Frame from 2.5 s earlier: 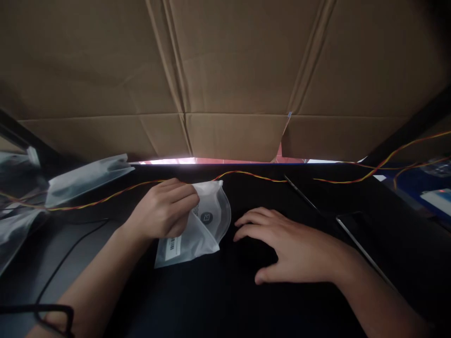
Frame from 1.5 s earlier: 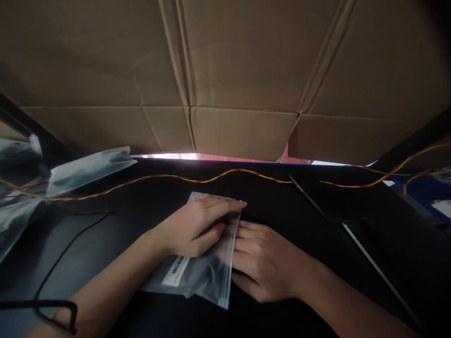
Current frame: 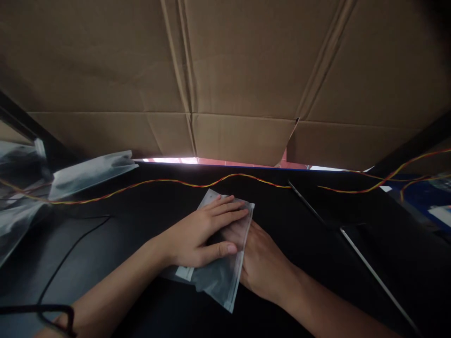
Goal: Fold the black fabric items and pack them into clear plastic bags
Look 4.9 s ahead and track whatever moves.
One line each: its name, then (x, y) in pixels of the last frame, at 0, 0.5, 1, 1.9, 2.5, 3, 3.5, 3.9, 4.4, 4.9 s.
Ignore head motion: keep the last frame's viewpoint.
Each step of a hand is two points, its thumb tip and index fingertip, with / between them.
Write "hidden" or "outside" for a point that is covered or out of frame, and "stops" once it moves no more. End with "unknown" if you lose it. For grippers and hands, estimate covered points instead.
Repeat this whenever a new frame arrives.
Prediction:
clear plastic zip bag with barcode label: (213, 258) (206, 251) (209, 269) (200, 265) (192, 270) (140, 257) (96, 246) stops
black fabric item: (215, 261) (207, 253) (210, 269) (201, 265) (194, 270) (140, 257) (97, 247) stops
left hand: (239, 255)/(253, 212) (228, 224)/(235, 196) (227, 210)/(233, 204) (215, 190)/(209, 197) (212, 234)/(213, 226) unknown
right hand: (217, 252)/(206, 235) (237, 235)/(234, 218) (247, 216)/(245, 206) (231, 273)/(243, 280) (239, 222)/(259, 237) (240, 221)/(258, 235) (240, 221)/(253, 237) (231, 243)/(235, 201) (231, 236)/(233, 202) (231, 235)/(234, 202)

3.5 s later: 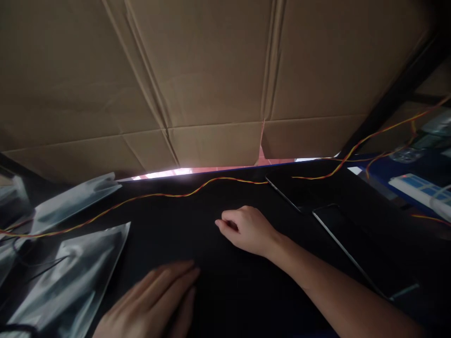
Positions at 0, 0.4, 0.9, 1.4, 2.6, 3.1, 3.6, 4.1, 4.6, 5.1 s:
clear plastic zip bag with barcode label: (74, 282) (74, 282) (74, 282) (74, 282) (144, 273) (182, 252) (189, 228) (185, 243) (189, 269) (179, 260)
black fabric item: (76, 282) (76, 282) (76, 282) (76, 282) (146, 275) (189, 252) (202, 230) (202, 246) (206, 264) (214, 242)
right hand: (217, 222)/(231, 234) (210, 243)/(214, 204) (211, 237)/(213, 205) (211, 236)/(214, 206) (213, 234)/(215, 205) (215, 252)/(207, 253) (199, 259)/(197, 258) (222, 212)/(219, 214) (214, 236)/(220, 234) (225, 228)/(230, 225)

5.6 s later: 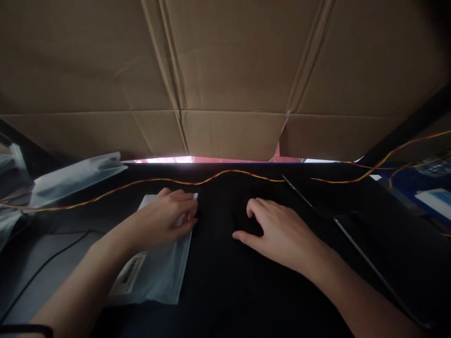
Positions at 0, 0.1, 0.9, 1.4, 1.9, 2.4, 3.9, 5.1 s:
clear plastic zip bag with barcode label: (155, 258) (141, 258) (112, 232) stops
black fabric item: (243, 235) (246, 236) (228, 254) (235, 255) (226, 256) (229, 242) (233, 243) (219, 222)
left hand: (190, 218)/(187, 221) (181, 218)/(177, 223) (185, 231)/(198, 229) (171, 232)/(185, 229) (175, 226)/(187, 226) (198, 283)/(206, 259) (209, 275)/(198, 245) (187, 200)/(189, 194)
right hand: (241, 225)/(254, 218) (240, 229)/(250, 226) (266, 197)/(263, 187) (301, 200)/(282, 194) (258, 213)/(257, 214) (261, 242)/(260, 233) (275, 201)/(269, 183) (257, 204)/(243, 190)

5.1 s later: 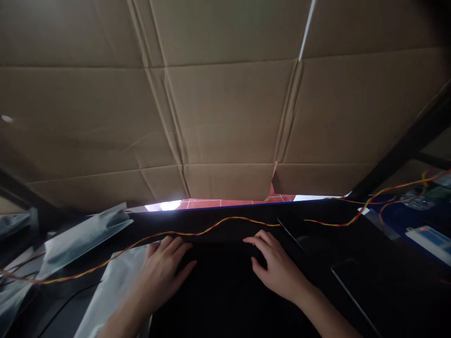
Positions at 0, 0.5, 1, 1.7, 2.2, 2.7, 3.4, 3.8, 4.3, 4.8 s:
black fabric item: (222, 282) (228, 286) (233, 297) (224, 300) (225, 321) (231, 328) (252, 319) (256, 314) (249, 324) (240, 325)
left hand: (191, 257)/(193, 248) (192, 256)/(199, 244) (191, 256)/(200, 244) (193, 257)/(199, 253) (181, 324)/(192, 307) unknown
right hand: (257, 257)/(243, 243) (263, 236)/(255, 233) (291, 264)/(290, 259) (256, 250)/(250, 239) (278, 317)/(262, 298) (309, 331)/(302, 330) (312, 308)/(322, 297) (285, 318)/(274, 314) (295, 322)/(291, 306) (278, 305)/(285, 304)

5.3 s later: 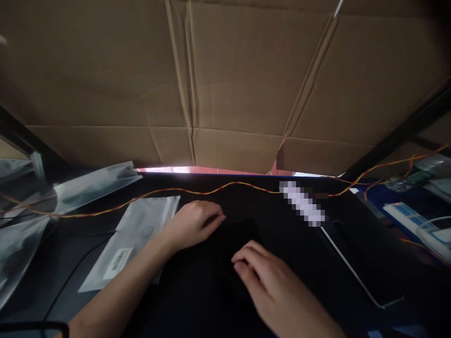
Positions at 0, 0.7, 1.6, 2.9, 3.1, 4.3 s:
clear plastic zip bag with barcode label: (135, 239) (159, 245) (219, 233) (206, 242) (211, 245) (216, 235)
black fabric item: (238, 255) (243, 250) (252, 258) (241, 218) (226, 228) (217, 245)
left hand: (222, 216)/(219, 221) (183, 222)/(170, 226) (210, 205)/(216, 199) (218, 207)/(214, 219) (215, 208)/(212, 220) (232, 226)/(244, 209)
right hand: (239, 259)/(235, 266) (239, 214)/(239, 223) (238, 217)/(234, 222) (248, 222)/(238, 202) (229, 243)/(220, 222) (223, 253)/(212, 238)

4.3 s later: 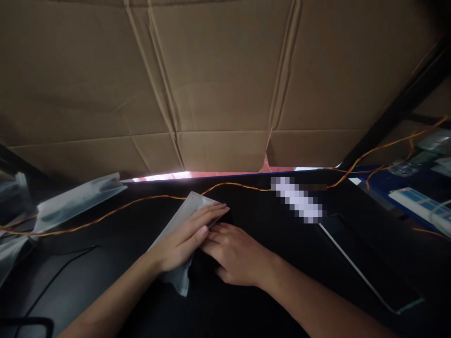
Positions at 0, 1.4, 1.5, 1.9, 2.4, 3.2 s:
clear plastic zip bag with barcode label: (183, 242) (198, 275) (199, 272) (207, 260) (195, 253) (189, 263)
black fabric item: (201, 253) (201, 283) (202, 281) (205, 267) (197, 256) (190, 266)
left hand: (210, 230)/(227, 211) (218, 255)/(233, 220) (217, 261)/(235, 224) (223, 278)/(241, 225) (213, 269)/(231, 219) (208, 239)/(218, 210)
right hand: (207, 262)/(195, 246) (189, 288)/(181, 279) (189, 293)/(183, 278) (190, 266)/(186, 245) (205, 266)/(201, 256) (214, 256)/(213, 262)

